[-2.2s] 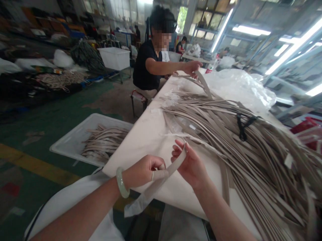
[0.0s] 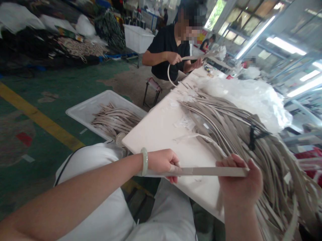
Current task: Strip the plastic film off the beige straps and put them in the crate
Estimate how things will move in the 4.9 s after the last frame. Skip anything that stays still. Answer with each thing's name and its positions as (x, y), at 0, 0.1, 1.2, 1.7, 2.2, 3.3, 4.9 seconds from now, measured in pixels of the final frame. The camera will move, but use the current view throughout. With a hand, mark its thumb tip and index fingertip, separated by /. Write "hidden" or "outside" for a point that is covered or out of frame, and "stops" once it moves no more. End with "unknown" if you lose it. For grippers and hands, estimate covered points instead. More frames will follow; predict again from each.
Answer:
beige strap: (209, 171) (210, 171) (224, 173) (161, 216) (249, 149) (209, 158) (193, 166)
clear plastic film sleeve: (156, 175) (157, 175) (170, 183) (172, 169) (196, 153) (188, 168) (170, 191)
left hand: (189, 176)/(179, 179) (189, 175)/(178, 178) (172, 201)/(180, 194) (188, 158)/(182, 166) (199, 155)/(188, 159) (197, 150)/(193, 155) (204, 161)/(191, 178)
right hand: (250, 160)/(228, 158) (254, 160)/(232, 158) (288, 155)/(272, 173) (166, 193)/(166, 177) (219, 143)/(210, 145) (236, 148)/(220, 135) (203, 157)/(193, 156)

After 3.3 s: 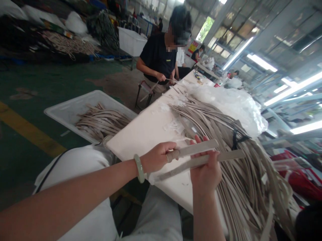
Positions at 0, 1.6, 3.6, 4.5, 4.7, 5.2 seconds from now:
beige strap: (194, 161) (179, 170) hidden hidden hidden hidden
clear plastic film sleeve: (174, 171) (154, 197) hidden hidden hidden hidden
clear plastic film sleeve: hidden hidden hidden (162, 113) (167, 134) (173, 156)
left hand: (183, 153)/(179, 158) (188, 164)/(176, 182) unknown
right hand: (219, 151)/(205, 138) (188, 160)/(180, 159) (151, 120)/(153, 120) (190, 149)/(194, 140) (190, 149)/(193, 140) (183, 153)/(178, 143)

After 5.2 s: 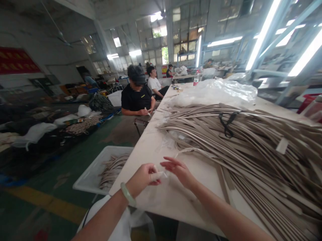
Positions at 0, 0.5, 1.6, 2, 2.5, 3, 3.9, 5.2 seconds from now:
beige strap: hidden hidden (258, 184) (235, 181) (194, 151) (195, 155) (185, 155) (178, 202)
clear plastic film sleeve: (162, 175) (170, 166) (148, 178) (156, 179) (148, 194) (151, 190) (149, 200) (138, 219)
left hand: (165, 176)/(157, 176) (160, 150)/(161, 150) (161, 164)/(158, 159) (165, 174)/(164, 176) (164, 188)/(161, 185) (162, 186)/(159, 186) (169, 188)/(166, 192) (160, 221)/(163, 218)
right hand: (172, 167)/(166, 159) (171, 159)/(168, 169) (266, 190)/(269, 192) (234, 183)/(235, 186) (187, 162)/(187, 158) (184, 170)/(184, 166) (175, 161)/(171, 167) (192, 185)/(178, 182)

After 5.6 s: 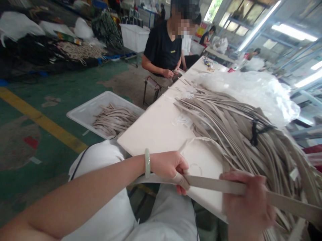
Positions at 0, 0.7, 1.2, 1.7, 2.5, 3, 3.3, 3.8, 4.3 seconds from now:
beige strap: (221, 186) (210, 182) (203, 178) (165, 195) (211, 175) (211, 157) (200, 146) (167, 113) (106, 109)
clear plastic film sleeve: (158, 179) (164, 179) (170, 189) (168, 182) (188, 179) (201, 171) (187, 163) (151, 116) (92, 98)
left hand: (191, 195)/(191, 191) (197, 194)/(198, 187) (202, 191)/(204, 186) (191, 157)/(192, 166) (213, 170)/(210, 186) (213, 169)/(201, 179) (199, 164)/(187, 173) (144, 115)/(143, 120) (86, 85)/(84, 86)
right hand: (256, 180)/(228, 179) (202, 172)/(191, 161) (244, 168)/(225, 170) (198, 198)/(188, 189) (216, 161)/(202, 157) unknown

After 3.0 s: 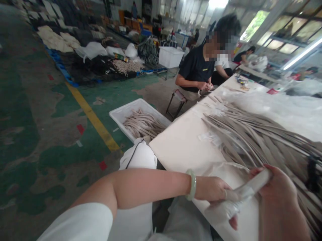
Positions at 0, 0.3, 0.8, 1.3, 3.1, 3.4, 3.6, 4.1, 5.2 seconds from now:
beige strap: (252, 187) (238, 170) (204, 129) (142, 114) hidden hidden hidden hidden hidden
beige strap: hidden hidden hidden hidden hidden hidden hidden (291, 214) (309, 206)
clear plastic film sleeve: (236, 199) (221, 185) (187, 128) (135, 104) hidden hidden hidden hidden hidden
clear plastic film sleeve: hidden hidden hidden hidden (207, 194) (228, 197) (216, 189) (206, 190) (194, 185)
left hand: (254, 202)/(236, 210) (236, 190)/(219, 196) (180, 127)/(179, 131) (134, 93)/(132, 94) (216, 184)/(205, 173) (234, 170)/(225, 167) (229, 170)/(218, 163) (221, 177)/(212, 179) (215, 179)/(211, 180)

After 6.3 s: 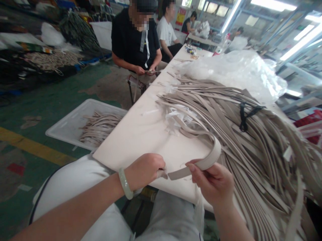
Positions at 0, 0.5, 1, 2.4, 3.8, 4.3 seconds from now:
beige strap: (215, 151) (199, 153) (186, 156) (200, 204) (205, 158) (214, 167)
clear plastic film sleeve: (143, 189) (147, 204) (147, 189) (146, 206) (135, 203) (225, 165)
left hand: (166, 173)/(161, 176) (175, 182)/(168, 185) (168, 175)/(164, 178) (170, 203)/(171, 200) (182, 176)/(168, 184) (174, 150)/(170, 153)
right hand: (190, 166)/(188, 167) (175, 173)/(172, 172) (171, 166)/(164, 165) (195, 186)/(187, 180) (221, 182)/(210, 165) (183, 175)/(179, 172)

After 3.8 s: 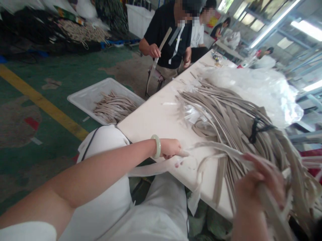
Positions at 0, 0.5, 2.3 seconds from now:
beige strap: (221, 148) (231, 154) (213, 158)
clear plastic film sleeve: (151, 169) (242, 153) (195, 163)
left hand: (195, 159)/(181, 163) (194, 137)/(186, 140) (189, 171)/(183, 170)
right hand: (231, 168)/(224, 154) (201, 156)/(197, 153) unknown

